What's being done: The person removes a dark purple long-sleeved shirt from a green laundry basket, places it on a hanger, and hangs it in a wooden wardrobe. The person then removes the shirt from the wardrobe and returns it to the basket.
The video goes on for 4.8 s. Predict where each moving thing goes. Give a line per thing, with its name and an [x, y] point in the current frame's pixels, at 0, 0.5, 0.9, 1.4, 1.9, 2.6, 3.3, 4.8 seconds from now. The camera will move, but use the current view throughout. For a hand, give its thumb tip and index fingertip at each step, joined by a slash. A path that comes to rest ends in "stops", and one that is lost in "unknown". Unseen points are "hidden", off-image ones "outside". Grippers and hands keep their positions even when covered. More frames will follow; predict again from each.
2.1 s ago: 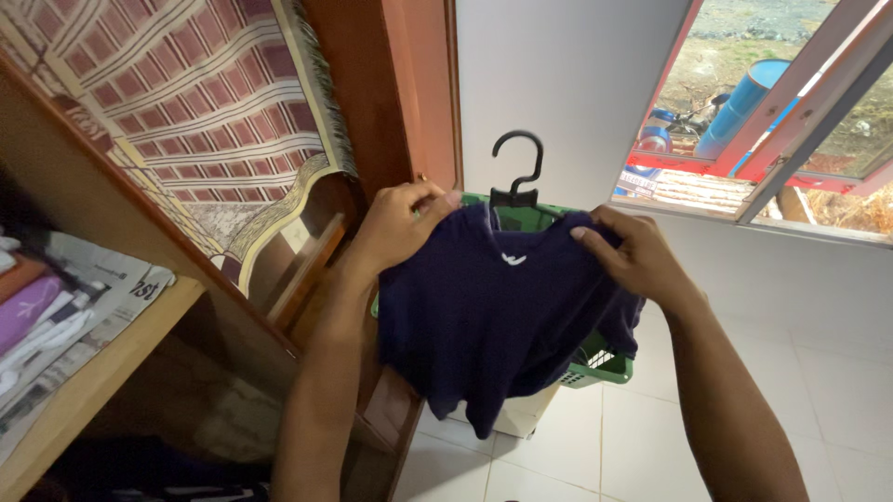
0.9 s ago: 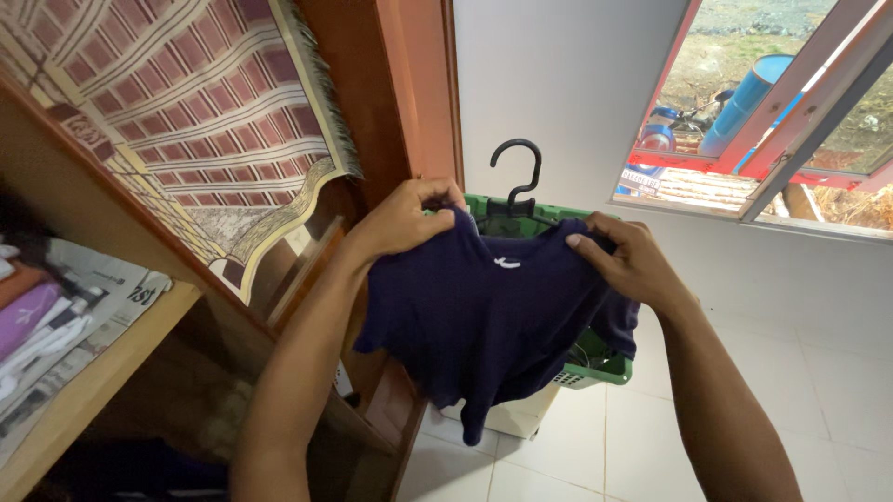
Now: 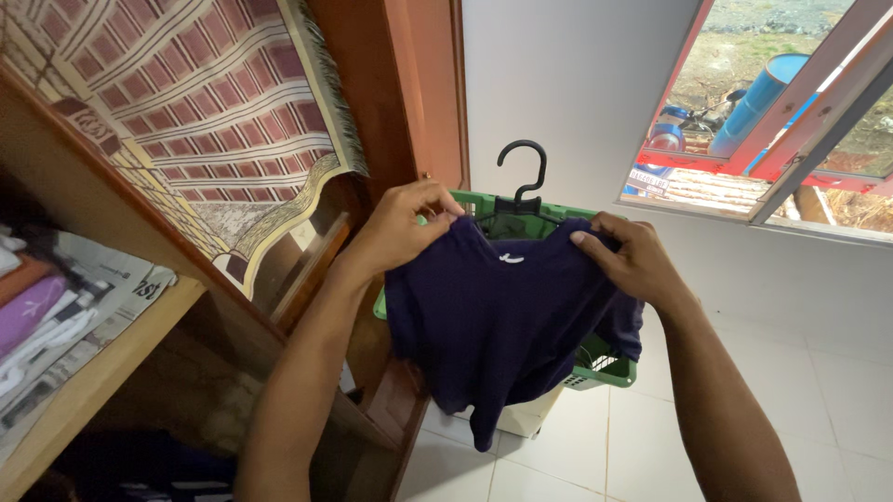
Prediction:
dark purple long-sleeved shirt: [500, 318] [495, 315] [496, 318] [492, 319] [491, 322] [491, 326] [504, 292] [501, 309]
black plastic hanger: [518, 205] [505, 205] [498, 210] [499, 210] [500, 212] [499, 218] [563, 161] [516, 192]
left hand: [460, 216]/[460, 210] [452, 217]/[444, 214] [459, 225]/[449, 206] [447, 211]/[439, 197] [450, 212]/[441, 195] [458, 222]/[458, 214] [406, 274]/[411, 255] [455, 227]/[446, 210]
right hand: [576, 235]/[595, 245] [565, 237]/[583, 243] [558, 242]/[573, 243] [559, 242]/[575, 245] [561, 243]/[576, 247] [558, 246]/[570, 249] [616, 207]/[626, 219] [581, 221]/[591, 225]

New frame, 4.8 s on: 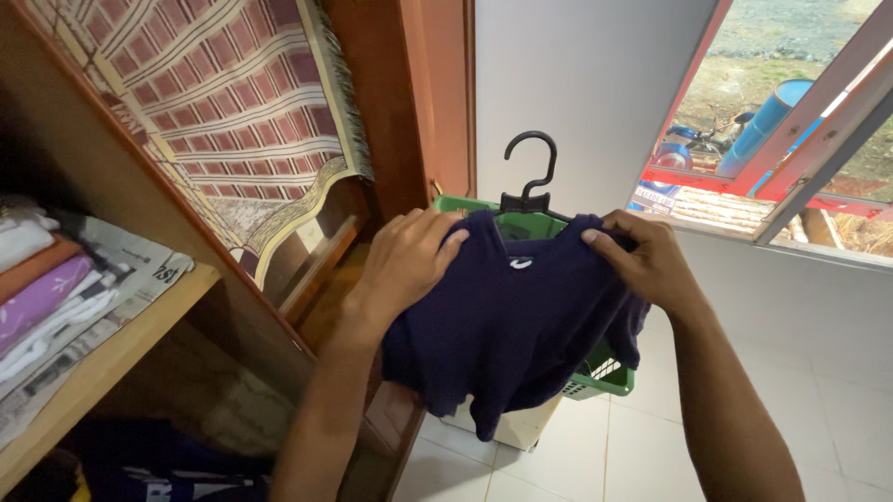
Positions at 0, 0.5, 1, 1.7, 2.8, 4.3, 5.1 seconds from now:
dark purple long-sleeved shirt: [505, 318] [492, 297] [489, 289] [491, 283] [448, 307] outside [276, 437]
black plastic hanger: [525, 202] [493, 178] [469, 144] [447, 135] [422, 189] [153, 323] [221, 265]
left hand: [464, 234]/[455, 217] [442, 207]/[434, 199] [417, 174]/[408, 165] [402, 169]/[394, 166] [368, 229]/[360, 218] outside outside
right hand: [588, 234]/[598, 238] [587, 290]/[597, 308] [543, 378]/[547, 358] [603, 397]/[598, 413] [537, 219]/[540, 209] [311, 300]/[333, 298] [348, 260]/[369, 271]

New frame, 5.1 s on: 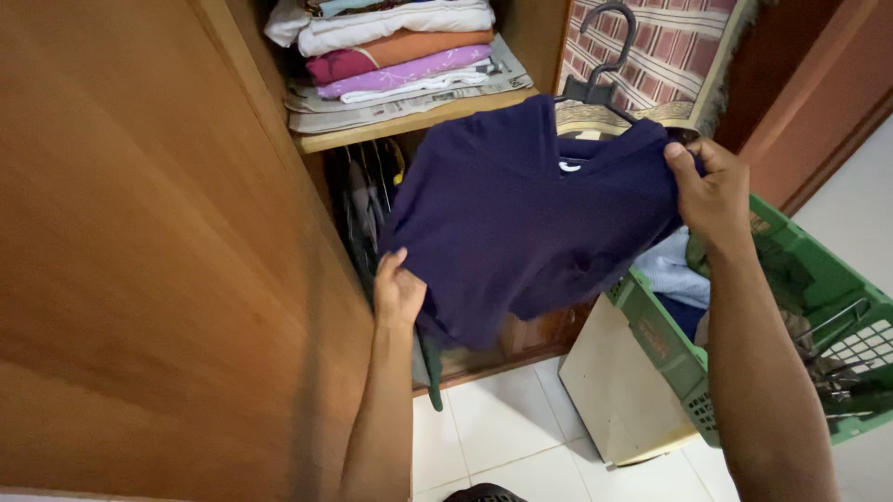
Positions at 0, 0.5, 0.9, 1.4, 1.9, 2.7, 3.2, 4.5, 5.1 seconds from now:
dark purple long-sleeved shirt: [523, 223] [539, 238] [530, 258] [521, 290] [513, 273] [524, 280] [517, 279] [526, 288] [530, 292]
black plastic hanger: [589, 92] [594, 96] [562, 119] [533, 152] [518, 131] [490, 125] [533, 151] [567, 165] [576, 168]
left hand: [403, 254]/[402, 241] [396, 288]/[381, 287] [405, 270]/[385, 266] [481, 186]/[461, 186] [459, 167]/[445, 163] [438, 162]/[424, 157] [472, 182]/[460, 172] [441, 200]/[444, 191] [442, 202]/[444, 195]
right hand: [672, 144]/[673, 167] [678, 147]/[684, 168] [651, 159]/[659, 175] [618, 192]/[628, 199] [602, 272]/[600, 266] [709, 282]/[732, 284] [591, 189]/[610, 192] [603, 194]/[617, 192] [609, 198]/[617, 189]

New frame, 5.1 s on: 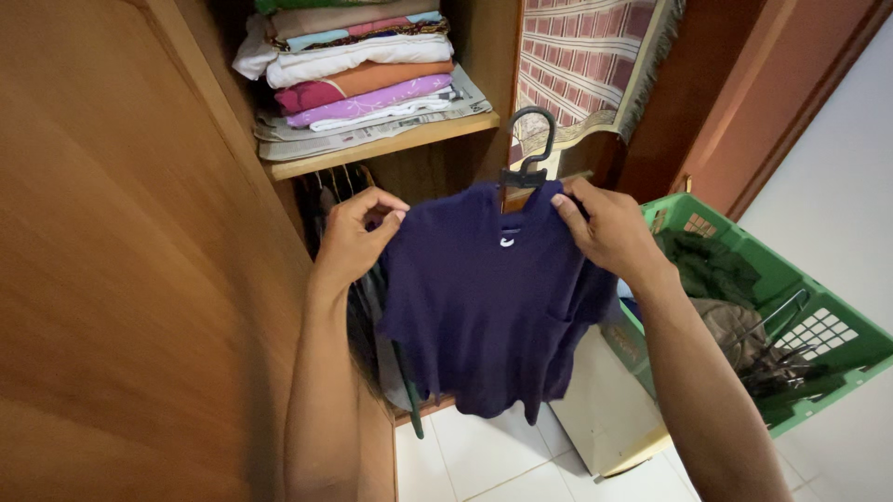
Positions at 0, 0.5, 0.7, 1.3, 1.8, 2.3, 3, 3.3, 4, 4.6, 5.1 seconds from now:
dark purple long-sleeved shirt: [488, 296] [485, 305] [485, 308] [483, 304] [482, 316] [484, 327] [480, 334] [483, 329] [482, 331] [481, 331] [483, 340]
black plastic hanger: [523, 177] [519, 182] [511, 186] [490, 191] [484, 200] [499, 232] [496, 242] [490, 248] [493, 255] stops
left hand: [401, 214]/[402, 208] [428, 215]/[429, 196] [450, 209]/[455, 199] [468, 209]/[457, 196] [457, 213]/[450, 199] [485, 246]/[466, 258] [490, 184]/[498, 156] [482, 132]/[480, 125] [475, 138]/[484, 122] [476, 140]/[486, 124] [487, 203]/[487, 192]
right hand: [555, 203]/[562, 195] [553, 205]/[557, 196] [546, 208]/[552, 198] [551, 222]/[554, 204] [565, 246]/[575, 229] [557, 259]/[569, 247] [548, 267]/[561, 259] [546, 273]/[558, 267] [545, 278]/[559, 271] [546, 279]/[560, 275] [552, 274]/[566, 269]

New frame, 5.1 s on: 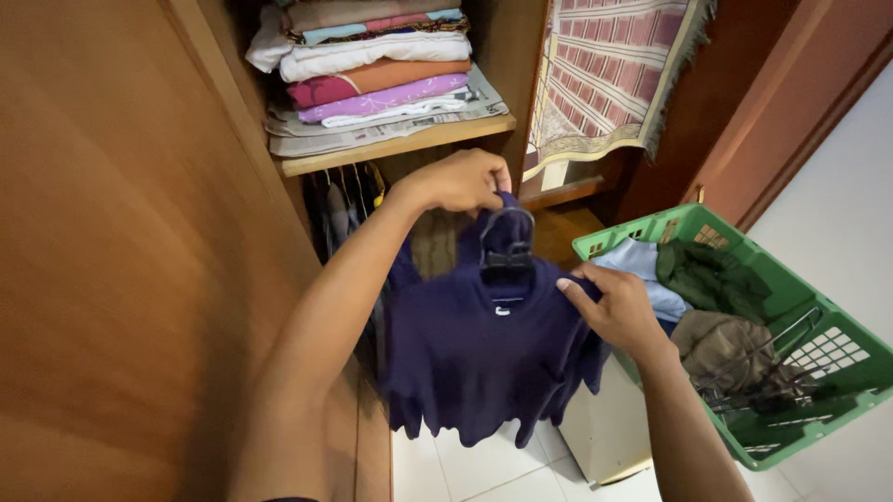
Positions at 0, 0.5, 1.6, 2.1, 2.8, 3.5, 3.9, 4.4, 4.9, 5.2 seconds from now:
dark purple long-sleeved shirt: [488, 349] [489, 344] [493, 347] [497, 338] [514, 336] [514, 338] [507, 341] [500, 345] [499, 345] [501, 337]
black plastic hanger: [507, 258] [517, 248] [521, 251] [533, 236] [529, 225] [530, 234] [518, 252] [518, 261] [525, 258] [530, 253]
left hand: [498, 208]/[498, 197] [512, 205]/[502, 199] [512, 187]/[528, 209] [519, 243]/[525, 222] [563, 258]/[538, 255] [521, 269]/[514, 259] [505, 231]/[507, 227] [494, 251]/[476, 261] [482, 269]/[496, 255] [492, 247]/[495, 241]
right hand: [562, 284]/[576, 279] [567, 281]/[579, 276] [571, 281]/[581, 278] [577, 272]/[588, 268] [569, 271]/[582, 267] [581, 278]/[587, 274] [572, 288]/[581, 279] [572, 293]/[579, 284] [580, 289]/[589, 280] [581, 289]/[588, 282]

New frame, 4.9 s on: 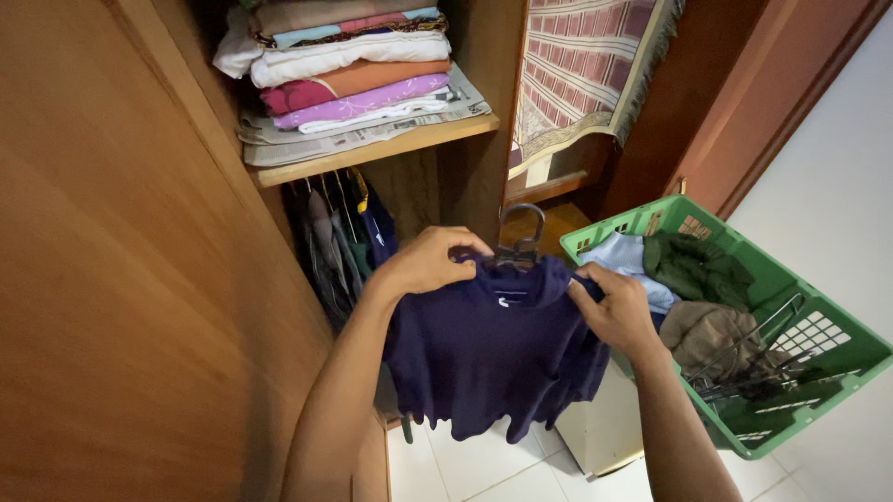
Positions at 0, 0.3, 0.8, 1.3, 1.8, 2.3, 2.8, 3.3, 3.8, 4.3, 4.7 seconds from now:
dark purple long-sleeved shirt: [493, 346] [494, 338] [503, 343] [500, 345] [501, 349] [496, 342] [485, 345] [487, 348] [492, 337] [495, 333] [512, 323]
black plastic hanger: [515, 257] [519, 252] [518, 252] [515, 252] [510, 245] [499, 235] [502, 242] [512, 233] [522, 229] [539, 225] [559, 206]
left hand: [472, 270]/[485, 256] [481, 249]/[484, 242] [490, 249]/[501, 233] [499, 254]/[495, 246] [536, 283]/[529, 273] [509, 253]/[486, 241] [499, 255]/[516, 252] [502, 232]/[509, 239] [501, 259]/[503, 243] [476, 278]/[471, 249] [501, 284]/[470, 281]
right hand: [571, 286]/[579, 277] [572, 286]/[578, 278] [566, 286]/[574, 281] [563, 286]/[571, 280] [553, 286]/[564, 278] [547, 291]/[559, 287] [549, 292]/[563, 292] [556, 293]/[566, 291] [561, 284]/[572, 282] [571, 280]/[581, 278] [586, 264]/[591, 265]

